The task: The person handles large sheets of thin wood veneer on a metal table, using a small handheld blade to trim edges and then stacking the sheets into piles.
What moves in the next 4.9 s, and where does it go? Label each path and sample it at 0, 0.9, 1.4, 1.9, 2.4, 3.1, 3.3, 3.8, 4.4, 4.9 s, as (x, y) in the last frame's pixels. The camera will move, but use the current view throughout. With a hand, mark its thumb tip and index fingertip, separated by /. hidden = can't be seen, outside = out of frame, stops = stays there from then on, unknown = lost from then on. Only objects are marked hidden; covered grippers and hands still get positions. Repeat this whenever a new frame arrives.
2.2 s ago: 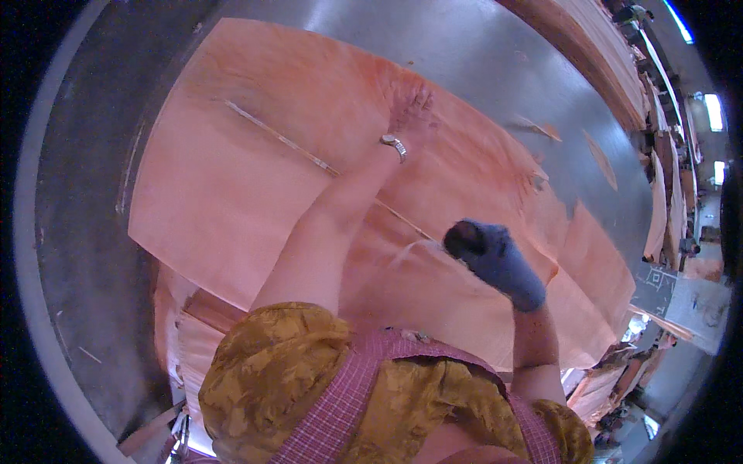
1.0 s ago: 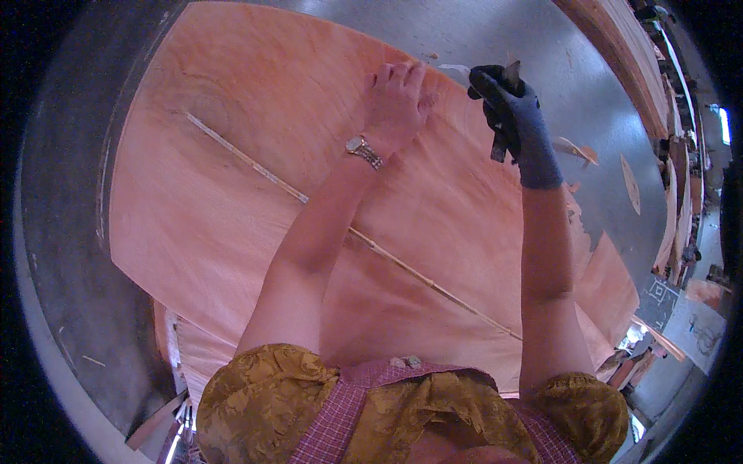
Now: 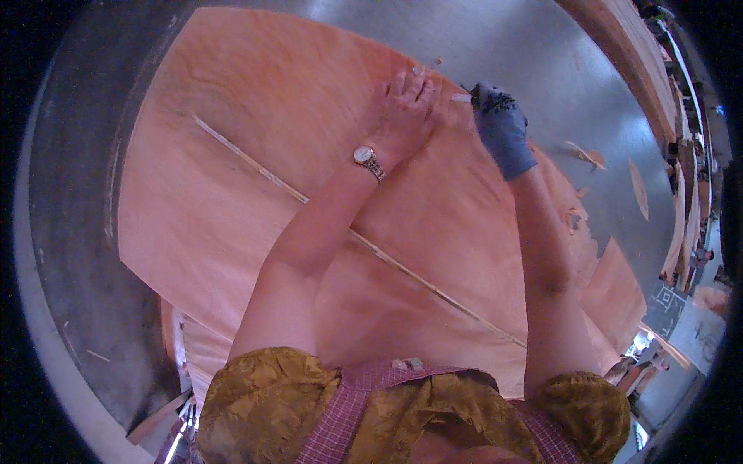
small handheld blade: (478, 97) (464, 141) (461, 147) (494, 218) (469, 297) (385, 367) (432, 392) (500, 408) (559, 394) (595, 369)
large wood veneer sheet: (371, 220) (371, 220) (371, 220) (385, 228) (393, 249) (418, 275) (439, 286) (516, 326) (553, 339) (555, 344)
strip of white tape: (460, 99) (428, 122) (404, 126) (404, 126) hidden hidden hidden hidden hidden hidden
left hand: (434, 109)/(430, 83) (409, 123)/(404, 96) (384, 103)/(388, 71) (365, 79)/(388, 51) (315, 155)/(321, 154) (236, 297)/(240, 286) (284, 326)/(283, 315) (523, 373)/(526, 370) (578, 377)/(590, 370) (579, 370)/(590, 362)
right hand: (467, 98)/(475, 95) (434, 119)/(437, 124) (451, 144)/(466, 127) (483, 200)/(489, 189) (455, 282)/(465, 269) (379, 376)/(381, 369) (430, 398)/(433, 390) (500, 409)/(500, 406) (560, 394)/(560, 391) (593, 369)/(599, 364)

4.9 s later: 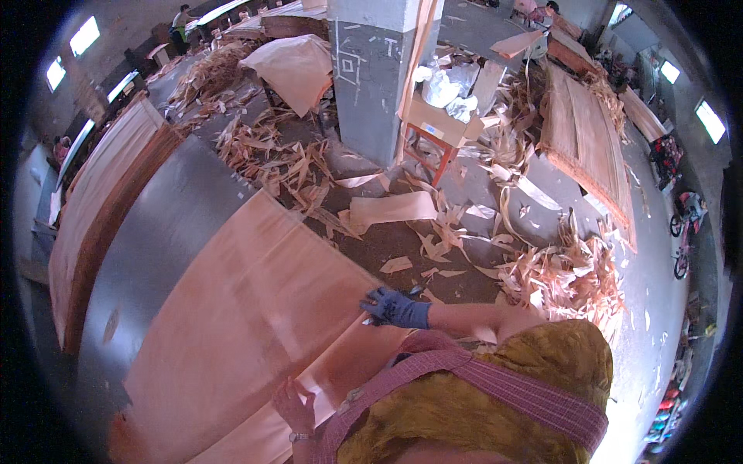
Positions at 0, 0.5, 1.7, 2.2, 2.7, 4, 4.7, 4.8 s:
small handheld blade: (374, 316) (378, 305) hidden hidden hidden (424, 321) (417, 258) (418, 254)
large wood veneer sheet: (308, 389) (313, 399) (322, 359) (314, 365) (314, 361) (321, 352) (308, 393) (306, 398)
left hand: (311, 395)/(292, 379) (321, 397)/(302, 415) (328, 319)/(331, 318) (343, 353)/(351, 358) (344, 356)/(347, 353) (307, 349)/(312, 353) (357, 402)/(367, 397) (364, 405)/(372, 399)
right hand: (372, 321)/(363, 306) (380, 311)/(377, 302) (416, 300)/(393, 307) (391, 310)/(373, 306) (389, 306)/(374, 304) (416, 319)/(401, 326) (413, 260)/(403, 255) (413, 256)/(403, 251)

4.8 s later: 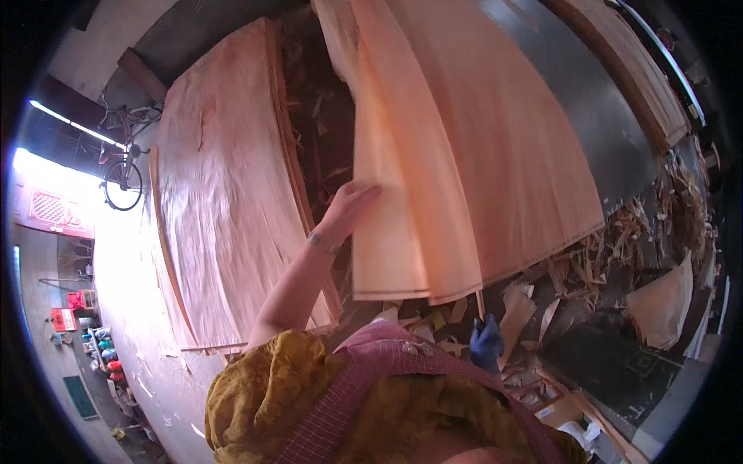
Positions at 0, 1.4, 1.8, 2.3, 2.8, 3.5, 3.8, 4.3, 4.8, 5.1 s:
small handheld blade: (477, 326) (595, 346) (654, 273) (663, 181) (633, 162) (622, 179) (622, 185) hidden hidden hidden
large wood veneer sheet: (401, 145) (475, 123) (556, 105) (537, 73) (533, 66) (530, 72) (526, 72) (519, 71) (535, 74) (535, 71)
long thin wooden stick: (481, 304) hidden hidden hidden hidden hidden hidden (620, 186) (623, 188) (613, 182)
left hand: (378, 188)/(379, 199) (397, 229)/(401, 235) (465, 243)/(468, 257) (507, 236)/(500, 244) (500, 214)/(495, 216) (493, 225)/(493, 227) (492, 229)/(496, 233) (484, 231)/(486, 237) (486, 232)/(489, 237) (489, 228)/(492, 233)
right hand: (478, 321)/(488, 314) (612, 278)/(607, 294) (667, 225)/(664, 237) (659, 159)/(654, 161) (629, 142)/(625, 149) (619, 167)/(619, 174) (619, 168)/(617, 173) (622, 195)/(624, 196) (628, 200)/(627, 200) (617, 185)/(616, 189)

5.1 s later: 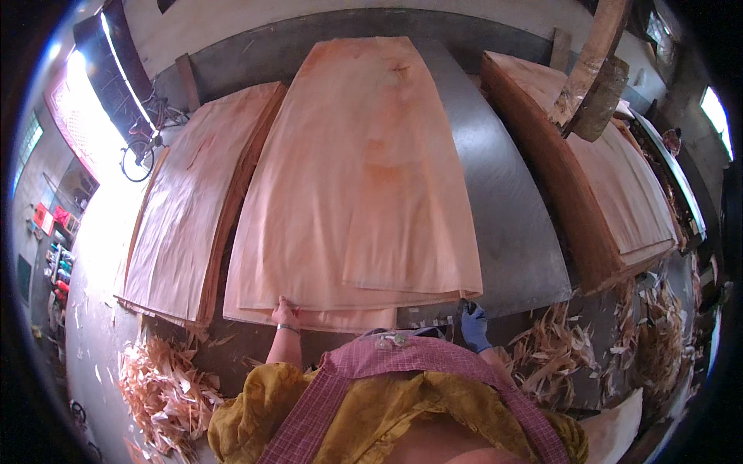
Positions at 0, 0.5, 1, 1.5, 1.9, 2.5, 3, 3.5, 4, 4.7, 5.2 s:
large wood veneer sheet: (360, 168) (367, 166) (369, 173) (385, 177) (400, 180) (391, 181) (383, 182) (391, 183) (389, 183) (372, 182) (396, 198)
long thin wooden stick: (464, 299) (512, 278) (527, 289) (548, 298) (542, 302) (457, 163) (442, 170) (446, 177) (449, 165) (414, 166) (407, 191)
left hand: (282, 291)/(286, 298) (279, 294)/(281, 300) (270, 295)/(273, 302) (276, 296)/(280, 302) (280, 292)/(287, 298) (294, 285)/(298, 290) (273, 298)/(276, 303) (272, 282)/(279, 289) (272, 289)/(279, 295) (276, 290)/(280, 299) (380, 324)/(369, 320)
right hand: (466, 304)/(470, 309) (515, 279)/(508, 289) (528, 293)/(528, 299) (552, 313)/(554, 318) (542, 317)/(546, 320) (484, 288)/(497, 292) (468, 306)/(481, 297) (460, 299)/(473, 293) (467, 294)/(476, 289) (446, 289)/(459, 292) (368, 314)/(367, 300)

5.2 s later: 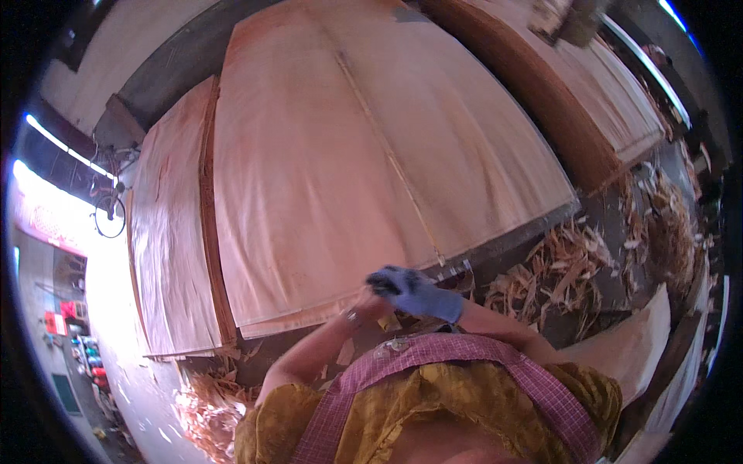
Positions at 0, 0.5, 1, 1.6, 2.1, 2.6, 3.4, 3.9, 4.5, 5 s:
small handheld blade: (383, 285) (503, 293) (584, 293) (593, 285) (594, 370) (619, 367) (657, 350) (646, 229) (581, 88) (471, 1)
short wood veneer sheet: (621, 348) (621, 348) (621, 348) (621, 348) (621, 348) (621, 348) (656, 316) (629, 157) (523, 51) (430, 12)
left hand: (398, 290)/(386, 288) (525, 246)/(517, 226) (559, 211)/(550, 185) (554, 209)/(543, 184) (594, 257)/(595, 242) (632, 314)/(623, 317) (674, 229)/(673, 231) (581, 48)/(579, 48) (423, 33)/(409, 39) (378, 30)/(353, 43)
right hand: (384, 293)/(377, 277) (496, 295)/(499, 268) (579, 286)/(577, 285) (591, 281)/(591, 281) (600, 362)/(605, 367) (621, 361)/(619, 365) (658, 343)/(657, 347) (645, 223)/(642, 223) (578, 74)/(575, 74) outside

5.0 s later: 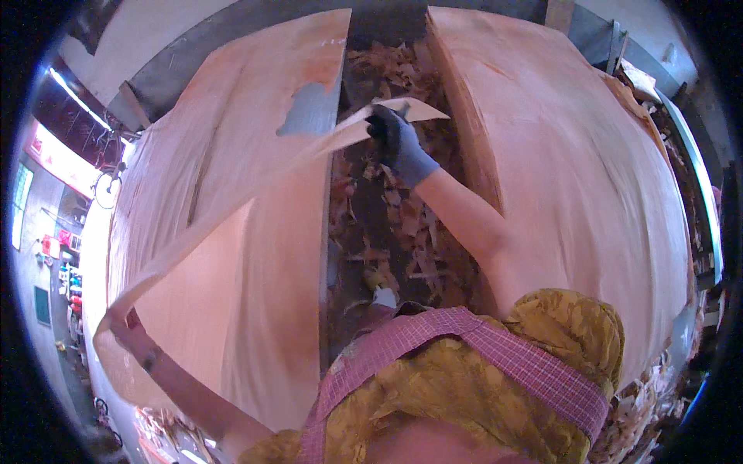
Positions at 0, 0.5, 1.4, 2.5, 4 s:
small handheld blade: (389, 130) (278, 76) (328, 90) (335, 92) (305, 248)
short wood veneer sheet: (250, 191) (239, 163) (262, 167) (280, 208) (269, 212)
left hand: (111, 318)/(112, 307) (118, 298)/(113, 307) (265, 320)/(267, 313) (319, 286)/(330, 287) (320, 233)/(311, 276)
right hand: (380, 113)/(374, 115) (265, 56)/(261, 63) (313, 88)/(311, 93) (333, 107)/(313, 108) (316, 246)/(314, 255)

